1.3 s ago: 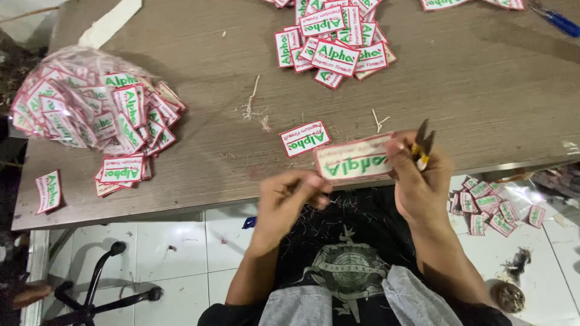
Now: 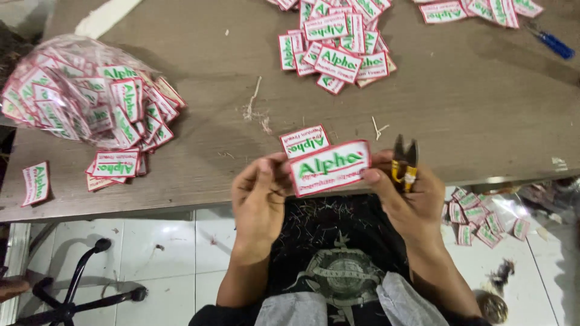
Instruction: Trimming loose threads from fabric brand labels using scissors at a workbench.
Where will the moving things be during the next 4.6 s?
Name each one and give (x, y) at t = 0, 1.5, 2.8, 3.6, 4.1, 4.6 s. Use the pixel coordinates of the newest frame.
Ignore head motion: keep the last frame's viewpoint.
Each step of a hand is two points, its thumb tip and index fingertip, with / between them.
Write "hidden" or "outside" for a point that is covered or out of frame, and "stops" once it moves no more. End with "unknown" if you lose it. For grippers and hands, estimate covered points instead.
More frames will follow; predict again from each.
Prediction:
yellow-handled thread snips: (405, 165) (348, 76) (352, 89) (341, 91) (360, 78) (359, 73)
red-bordered Alpha fabric label: (330, 168) (316, 92) (310, 98) (307, 88) (322, 81) (322, 71)
left hand: (264, 165)/(280, 156) (319, 74)/(319, 82) (314, 80)/(317, 79) (290, 74)/(306, 68) (314, 86)/(316, 86) (323, 84)/(323, 86)
right hand: (366, 165)/(376, 154) (329, 82)/(333, 83) (341, 90)/(350, 90) (323, 96)/(325, 96) (336, 84)/(339, 91) (332, 78)/(335, 84)

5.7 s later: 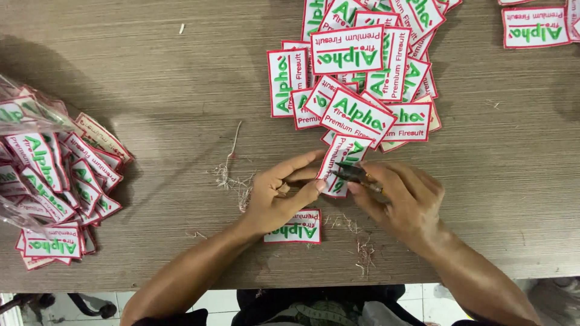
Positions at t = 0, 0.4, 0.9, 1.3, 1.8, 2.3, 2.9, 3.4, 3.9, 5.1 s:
yellow-handled thread snips: (359, 177) (356, 179) (353, 187) (354, 187) (384, 164) (398, 160) (376, 178) (355, 174) (354, 173) (366, 190)
red-bordered Alpha fabric label: (343, 165) (343, 172) (336, 176) (338, 174) (341, 177) (351, 177) (336, 189) (326, 179) (328, 177) (317, 167)
left hand: (324, 186)/(321, 152) (326, 192)/(323, 157) (326, 187)/(319, 150) (324, 184)/(317, 146) (311, 167)/(315, 174) (325, 204)/(314, 212) (329, 197)/(336, 176) (317, 177)/(318, 170) (319, 179)/(320, 173) (312, 164)/(315, 159)
right hand: (352, 180)/(363, 167) (349, 182)/(359, 168) (350, 189)/(354, 175) (349, 190)/(353, 177) (354, 172)/(361, 177) (369, 165)/(376, 178) (353, 180)/(354, 187) (345, 180)/(357, 154) (349, 176)/(358, 160) (340, 201)/(346, 184)

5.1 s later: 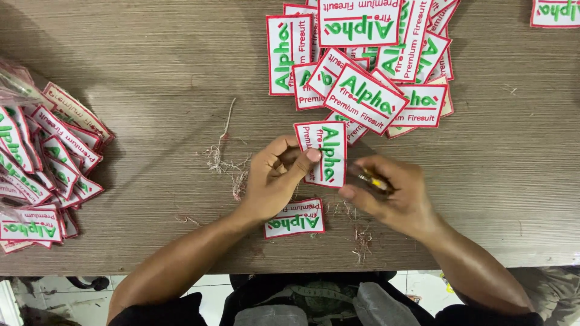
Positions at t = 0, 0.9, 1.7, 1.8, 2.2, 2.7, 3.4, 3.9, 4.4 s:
yellow-handled thread snips: (373, 179) (376, 177) (378, 176) (378, 176) (380, 174) (384, 173) (387, 170) (388, 170) (410, 156)
red-bordered Alpha fabric label: (322, 154) (326, 158) (327, 158) (327, 158) (328, 158) (327, 158) (327, 156) (325, 157) (352, 98)
left hand: (317, 151)/(320, 144) (303, 147)/(312, 145) (304, 144)/(313, 144) (304, 143)/(314, 144) (304, 145)/(313, 144) (292, 146)/(305, 149) (288, 141)/(315, 138) (288, 141)/(313, 143) (275, 139)/(309, 138)
right hand: (345, 190)/(351, 172) (350, 179)/(352, 183) (352, 178)/(353, 183) (353, 178)/(354, 183) (355, 177)/(355, 180) (357, 176)/(356, 178) (359, 173)/(359, 176) (360, 174)/(359, 178) (383, 153)/(397, 116)

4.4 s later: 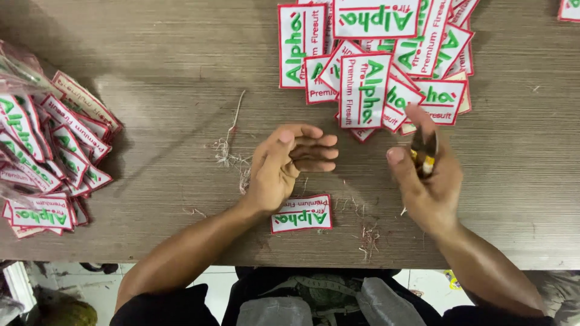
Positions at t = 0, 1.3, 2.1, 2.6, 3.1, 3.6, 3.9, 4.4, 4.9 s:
yellow-handled thread snips: (424, 154) (381, 180) (406, 161) (479, 170) (406, 158) (408, 174) (380, 167) stops
red-bordered Alpha fabric label: (301, 214) (336, 180) (352, 167) (343, 160) (336, 167) (314, 158) (308, 156) (313, 161) (308, 158)
left hand: (285, 133)/(319, 133) (309, 131)/(313, 124) (340, 169)/(343, 160) (332, 161)/(330, 154) (345, 190)/(334, 177) (328, 170)/(327, 159) (329, 173)/(325, 149) (335, 172)/(334, 147) (335, 174)/(334, 153)
right hand: (396, 150)/(412, 112) (361, 186)/(362, 176) (374, 169)/(378, 163) (440, 160)/(427, 164) (368, 164)/(369, 157) (413, 182)/(388, 166) (371, 170)/(389, 155) (372, 174)/(383, 163) (373, 169)/(388, 160)

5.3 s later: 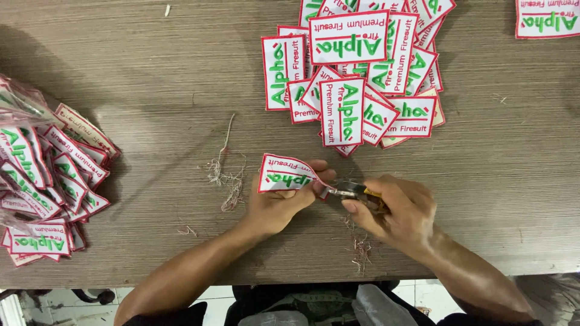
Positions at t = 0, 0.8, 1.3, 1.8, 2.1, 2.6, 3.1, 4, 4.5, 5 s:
yellow-handled thread snips: (358, 192) (358, 182) (363, 185) (357, 187) (358, 188) (353, 190) (351, 192) (356, 217) (358, 219) (354, 192)
red-bordered Alpha fabric label: (292, 176) (296, 171) (296, 171) (299, 176) (297, 173) (297, 178) (296, 180) (312, 185) (313, 181) (304, 175)
left hand: (326, 189)/(328, 171) (320, 187)/(318, 166) (319, 189)/(317, 165) (319, 197)/(316, 175) (319, 194)/(316, 169) (320, 196)/(319, 173) (325, 195)/(320, 184) (332, 195)/(335, 176) (333, 201)/(332, 183) (316, 197)/(312, 191)
right hand: (353, 197)/(363, 186) (356, 191)/(363, 177) (361, 190)/(370, 179) (351, 194)/(363, 183) (349, 192)/(360, 178) (348, 196)/(356, 185) (350, 196)/(357, 189) (352, 201)/(346, 191) (347, 205)/(339, 192) (347, 193)/(358, 179)

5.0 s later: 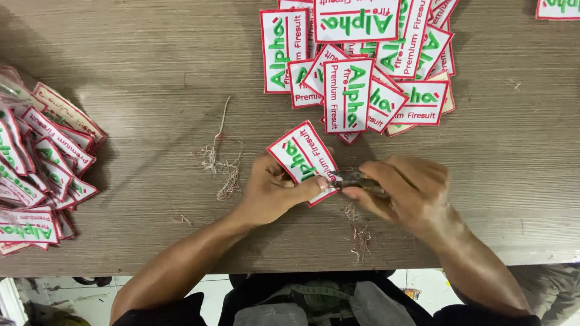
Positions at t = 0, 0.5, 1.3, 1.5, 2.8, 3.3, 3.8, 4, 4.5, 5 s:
yellow-handled thread snips: (358, 182) (359, 184) (363, 174) (367, 176) (362, 186) (360, 185) (361, 185) (359, 187) (409, 169) (373, 185)
red-bordered Alpha fabric label: (305, 163) (304, 161) (303, 162) (301, 163) (304, 164) (305, 163) (304, 158) (303, 157) (316, 170) (321, 169)
left hand: (318, 187)/(313, 180) (323, 180)/(323, 168) (312, 183)/(310, 173) (314, 182)/(311, 171) (317, 186)/(319, 170) (319, 189)/(320, 172) (322, 180)/(322, 168) (322, 177)/(320, 166) (319, 191)/(317, 181) (330, 181)/(325, 170)
right hand: (351, 183)/(363, 168) (354, 188)/(366, 174) (359, 177)/(371, 172) (357, 178)/(374, 167) (352, 188)/(371, 179) (354, 190)/(369, 181) (356, 191)/(370, 179) (350, 195)/(364, 183) (380, 152)/(378, 154) (347, 187)/(353, 185)

